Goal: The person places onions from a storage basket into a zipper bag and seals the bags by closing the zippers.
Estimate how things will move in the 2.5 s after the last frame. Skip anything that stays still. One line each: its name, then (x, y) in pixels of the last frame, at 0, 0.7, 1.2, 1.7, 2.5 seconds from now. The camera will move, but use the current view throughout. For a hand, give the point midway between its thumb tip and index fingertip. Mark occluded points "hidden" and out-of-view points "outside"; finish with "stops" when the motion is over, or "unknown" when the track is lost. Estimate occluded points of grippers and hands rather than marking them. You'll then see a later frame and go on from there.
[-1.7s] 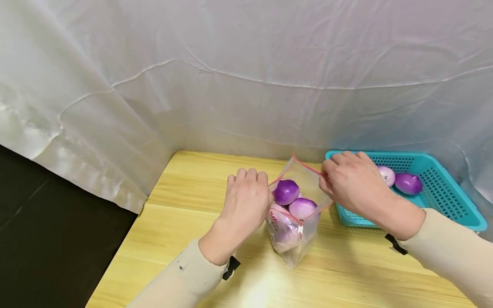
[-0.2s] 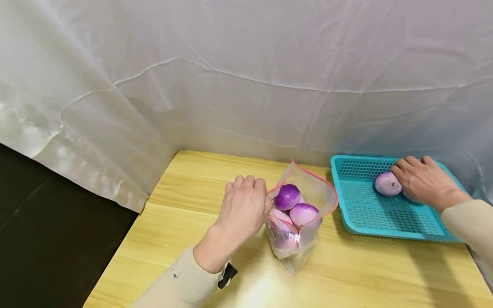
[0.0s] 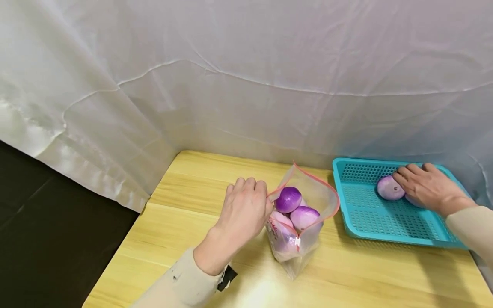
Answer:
right hand: (405, 182) (398, 188) (397, 187) (391, 186) unknown

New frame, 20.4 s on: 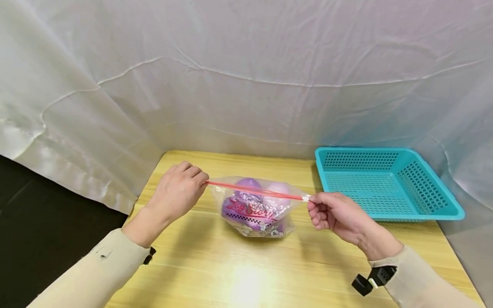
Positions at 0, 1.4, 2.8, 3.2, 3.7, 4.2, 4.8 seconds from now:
left hand: (207, 180) (308, 209) (298, 202) (297, 206) (302, 206) (298, 202) (295, 199)

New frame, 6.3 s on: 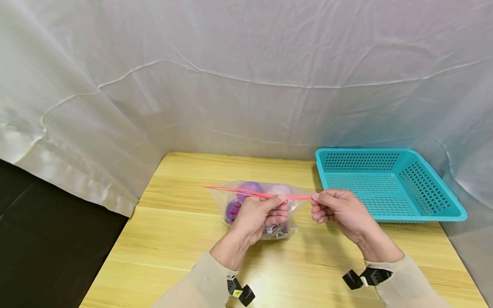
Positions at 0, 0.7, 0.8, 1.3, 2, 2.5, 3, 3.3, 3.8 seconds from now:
left hand: (287, 200) (283, 200) (282, 199) (280, 198) (275, 197) (271, 196) (265, 193) (262, 193) (256, 192)

